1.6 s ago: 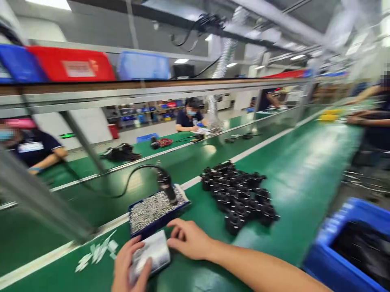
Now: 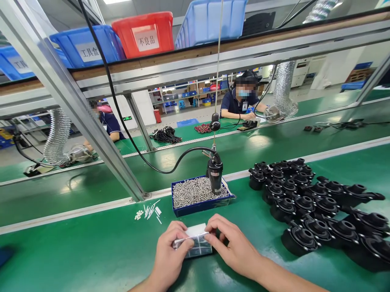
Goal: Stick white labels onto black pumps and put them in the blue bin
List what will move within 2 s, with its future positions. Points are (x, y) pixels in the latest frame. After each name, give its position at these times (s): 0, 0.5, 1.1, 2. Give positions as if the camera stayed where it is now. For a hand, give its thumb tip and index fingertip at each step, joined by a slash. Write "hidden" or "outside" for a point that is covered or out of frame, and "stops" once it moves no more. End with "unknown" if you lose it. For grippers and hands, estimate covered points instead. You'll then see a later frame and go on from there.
sheet of labels on white backing: (196, 242) (197, 244) (198, 246) (206, 264)
left hand: (193, 236)/(188, 248) (193, 235)/(185, 247) (188, 232)/(188, 240) (199, 250)/(195, 257)
right hand: (207, 233)/(206, 238) (210, 235)/(208, 243) (210, 233)/(205, 225) (208, 250)/(203, 227)

